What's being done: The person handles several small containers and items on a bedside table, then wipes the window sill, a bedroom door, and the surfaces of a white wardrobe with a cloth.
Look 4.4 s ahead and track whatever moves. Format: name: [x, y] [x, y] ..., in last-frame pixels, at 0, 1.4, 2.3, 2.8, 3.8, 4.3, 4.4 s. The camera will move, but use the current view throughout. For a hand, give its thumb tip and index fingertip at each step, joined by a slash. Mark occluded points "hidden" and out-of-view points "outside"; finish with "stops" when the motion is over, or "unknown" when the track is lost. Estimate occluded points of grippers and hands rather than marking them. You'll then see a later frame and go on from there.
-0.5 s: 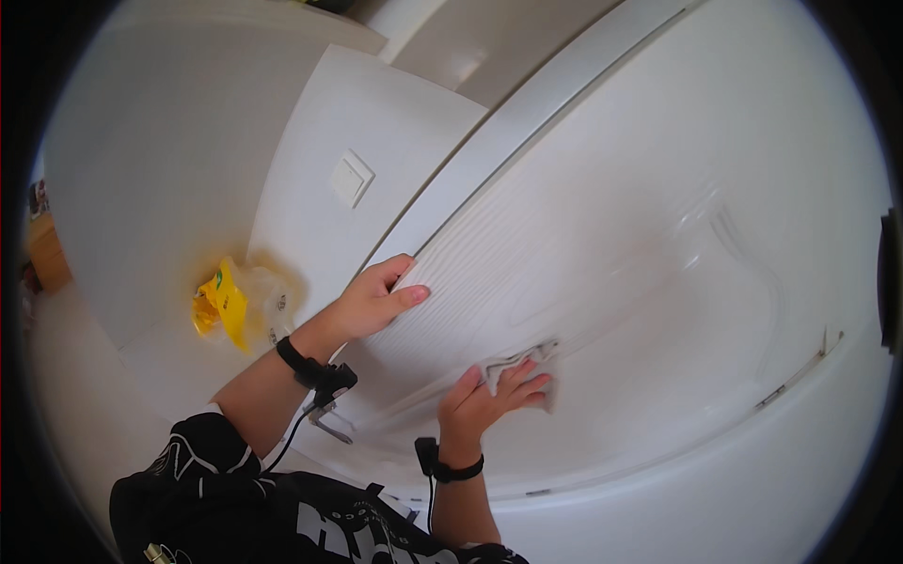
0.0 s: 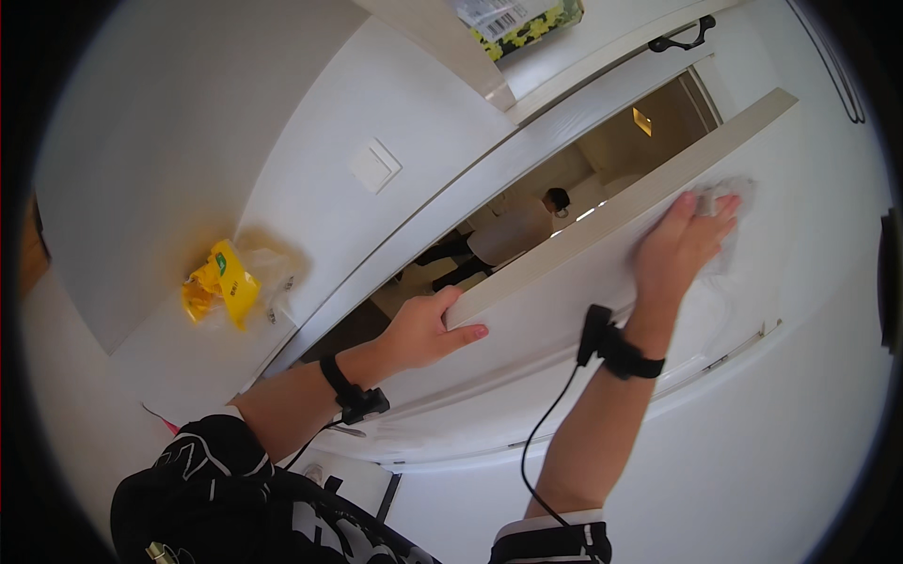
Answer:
white panelled door: [543, 345] [522, 381] [530, 319] [515, 285] [457, 317] [457, 343] [465, 341]
grey-white cleaning cloth: [720, 214] [588, 231] [669, 162] [695, 139] [655, 142] [667, 141] [669, 153]
left hand: [484, 334]/[467, 313] [471, 337]/[455, 310] [438, 279]/[425, 275] [427, 266]/[423, 261] [428, 266]/[418, 271] [426, 284]/[413, 285] [431, 286]/[416, 288]
right hand: [680, 199]/[724, 197] [547, 249]/[555, 238] [627, 148]/[668, 142] [661, 116]/[700, 112] [605, 108]/[660, 109] [620, 110]/[687, 116] [622, 115]/[689, 121]

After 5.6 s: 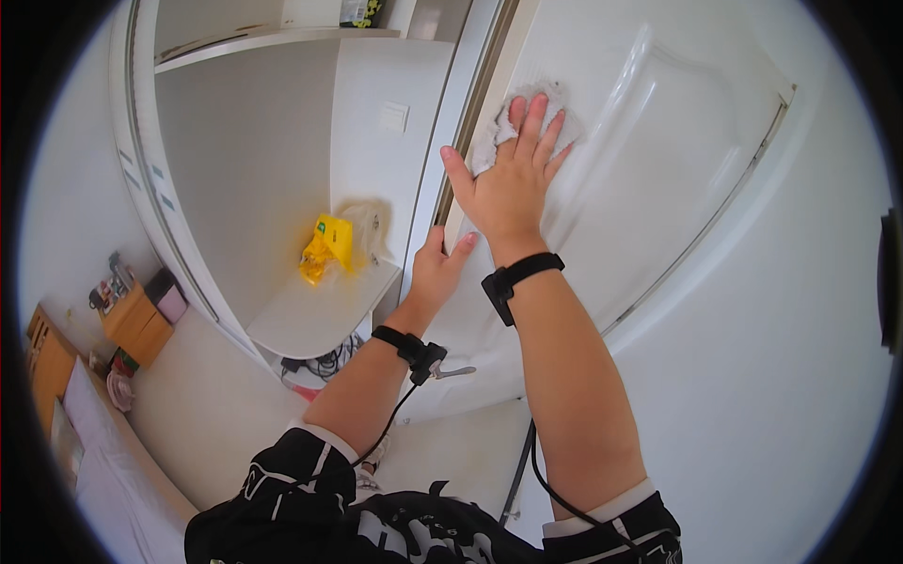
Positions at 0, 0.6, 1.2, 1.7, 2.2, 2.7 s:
white panelled door: [578, 240] [615, 304] [549, 201] [541, 188] [610, 166] [644, 128]
grey-white cleaning cloth: [525, 127] [603, 347] [568, 189] [587, 123] [607, 243] [741, 175]
left hand: [472, 237]/[451, 254] [516, 380]/[531, 343] [487, 267]/[481, 246] [474, 199]/[476, 195] [484, 112]/[486, 127] [519, 62]/[507, 88]
right hand: [447, 159]/[511, 118] [547, 368]/[557, 320] [535, 195]/[577, 179] [569, 135]/[588, 112] [606, 257]/[595, 242] [711, 189]/[730, 164]

